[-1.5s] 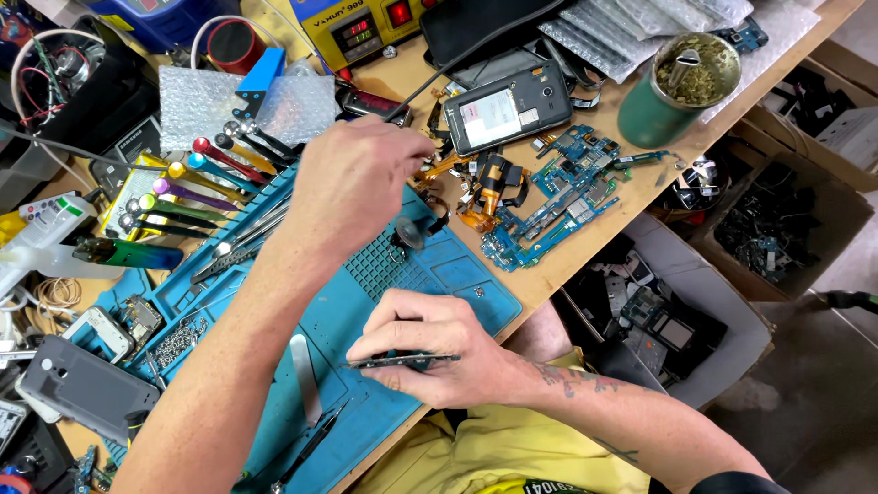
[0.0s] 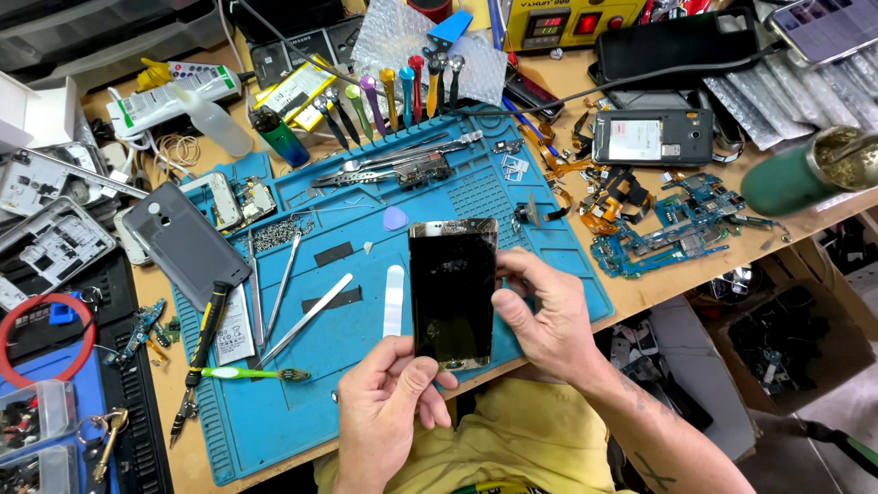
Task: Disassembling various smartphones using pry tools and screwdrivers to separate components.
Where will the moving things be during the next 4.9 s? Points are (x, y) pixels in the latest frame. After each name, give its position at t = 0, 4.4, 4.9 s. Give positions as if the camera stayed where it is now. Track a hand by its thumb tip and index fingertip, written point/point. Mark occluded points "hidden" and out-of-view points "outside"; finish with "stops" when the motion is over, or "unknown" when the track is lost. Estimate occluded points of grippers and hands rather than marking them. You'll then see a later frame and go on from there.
green mate cup with metal straw: (809, 173) (809, 173) (832, 171)
right hand: (504, 292)/(494, 262) (807, 271)/(787, 276) (811, 167)/(872, 140)

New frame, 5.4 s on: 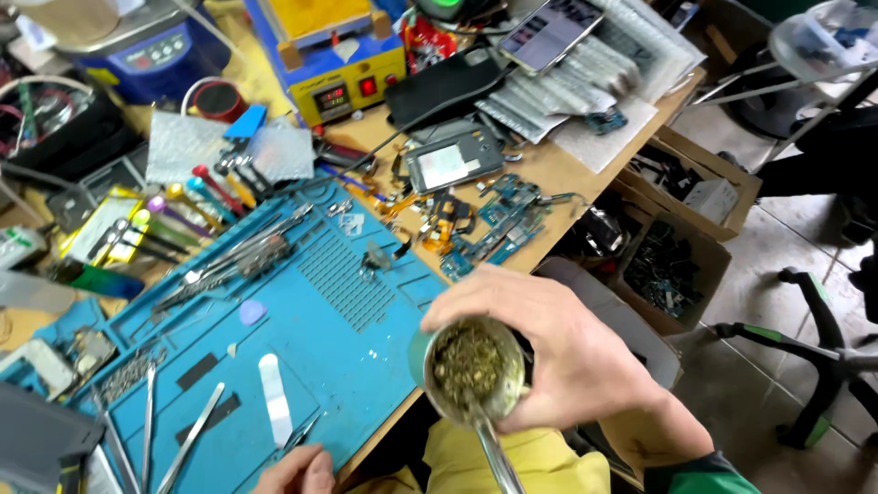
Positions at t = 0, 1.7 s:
green mate cup with metal straw: (466, 365) (483, 456)
right hand: (448, 416)/(432, 328) outside/(442, 426)

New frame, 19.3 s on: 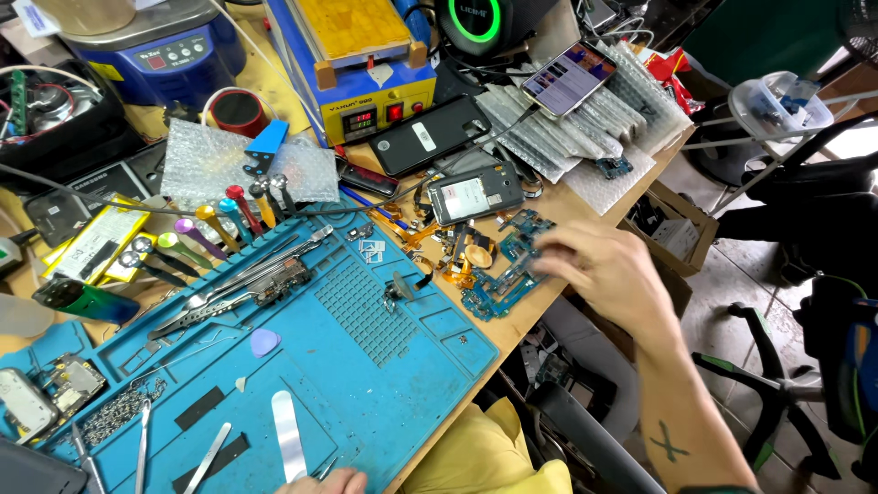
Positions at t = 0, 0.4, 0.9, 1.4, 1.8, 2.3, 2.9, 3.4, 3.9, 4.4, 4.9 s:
white-front smartphone without back cover: (475, 193) (475, 193) (475, 193) (475, 193) (475, 193) (475, 193) (475, 196) (353, 440) (343, 483) (343, 484) outside
black fine-tip tweezers: (325, 469) (322, 471) (316, 473) outside (228, 407) (204, 408) stops
wide flat metal pry blade: (289, 436) (289, 436) (286, 411) (270, 428) stops
left hand: (360, 469)/(353, 480) (305, 462)/(273, 474) (281, 455)/(269, 471) outside (174, 440)/(187, 474) (286, 481)/(269, 473) (297, 493)/(288, 492) outside/(339, 458) outside/(309, 492) outside outside
right hand: (530, 269)/(535, 255) (591, 351)/(589, 335) (478, 434)/(481, 427) (440, 446)/(436, 438) (438, 429)/(436, 419) (499, 331)/(501, 324) (488, 226)/(461, 166) (349, 486)/(356, 406) (339, 480)/(319, 457) (346, 468)/(312, 445) outside/(316, 427)

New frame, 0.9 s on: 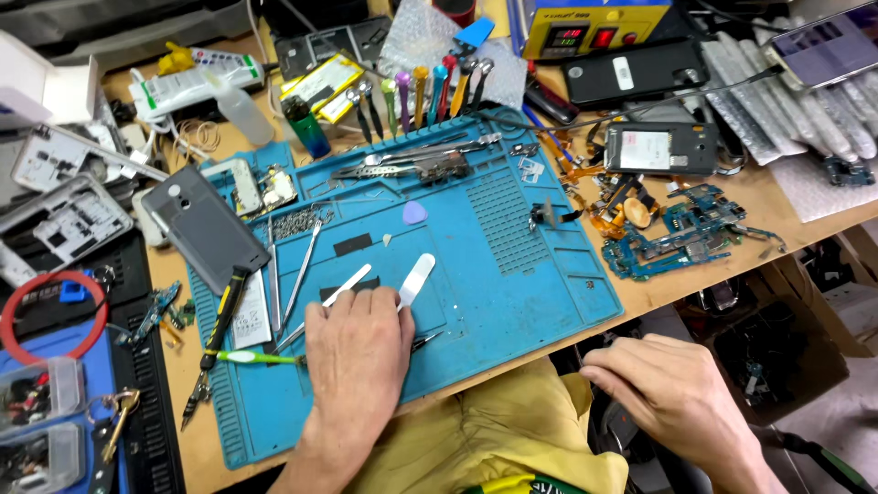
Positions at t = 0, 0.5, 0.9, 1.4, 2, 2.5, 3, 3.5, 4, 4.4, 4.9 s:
white-front smartphone without back cover: (660, 148) (660, 148) (660, 148) (660, 148) (664, 151) (492, 310) (468, 343) (467, 344) (455, 350) (446, 344) (467, 304)
black fine-tip tweezers: (421, 342) (417, 357) (377, 255) (355, 251) stops
left hand: (404, 311)/(392, 319) (402, 370)/(386, 372) (343, 256)/(345, 286) (402, 332)/(391, 321) (416, 341)/(407, 338) (489, 354)/(476, 318) (440, 346)/(441, 335) (434, 344)/(431, 346) (453, 372)/(445, 369) (469, 380)/(474, 368) (465, 356)/(425, 313)
right hand: (587, 371)/(589, 368) (550, 363)/(546, 355) (555, 346)/(557, 337) (659, 280)/(662, 276) (665, 188)/(664, 113) (471, 348)/(507, 282) (467, 337)/(456, 312) (475, 332)/(453, 301) (474, 352)/(468, 283) (473, 400)/(453, 282) (503, 312)/(475, 237)

